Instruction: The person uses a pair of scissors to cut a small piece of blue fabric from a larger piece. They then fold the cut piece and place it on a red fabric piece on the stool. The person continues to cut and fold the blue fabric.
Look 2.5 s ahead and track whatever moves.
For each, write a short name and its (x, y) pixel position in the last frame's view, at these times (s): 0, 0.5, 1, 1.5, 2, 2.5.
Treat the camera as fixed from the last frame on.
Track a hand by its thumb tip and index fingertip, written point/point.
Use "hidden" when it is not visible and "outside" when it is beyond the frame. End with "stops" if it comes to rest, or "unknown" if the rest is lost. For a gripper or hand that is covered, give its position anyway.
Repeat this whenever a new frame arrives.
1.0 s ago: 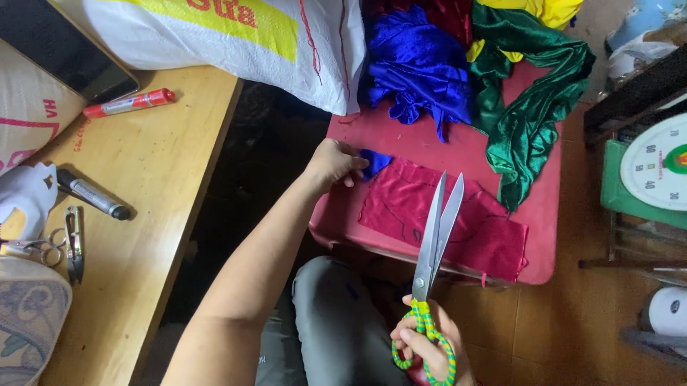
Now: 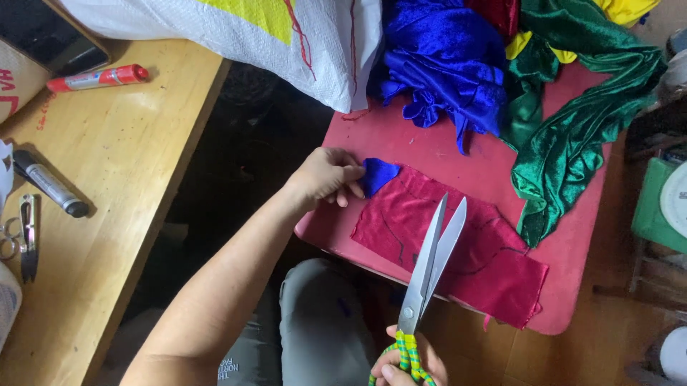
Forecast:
left hand: (362, 172)/(358, 176) (356, 157)/(353, 157) (374, 169)/(369, 160) (375, 165)/(374, 159) (373, 169)/(372, 164) (374, 171)/(373, 166)

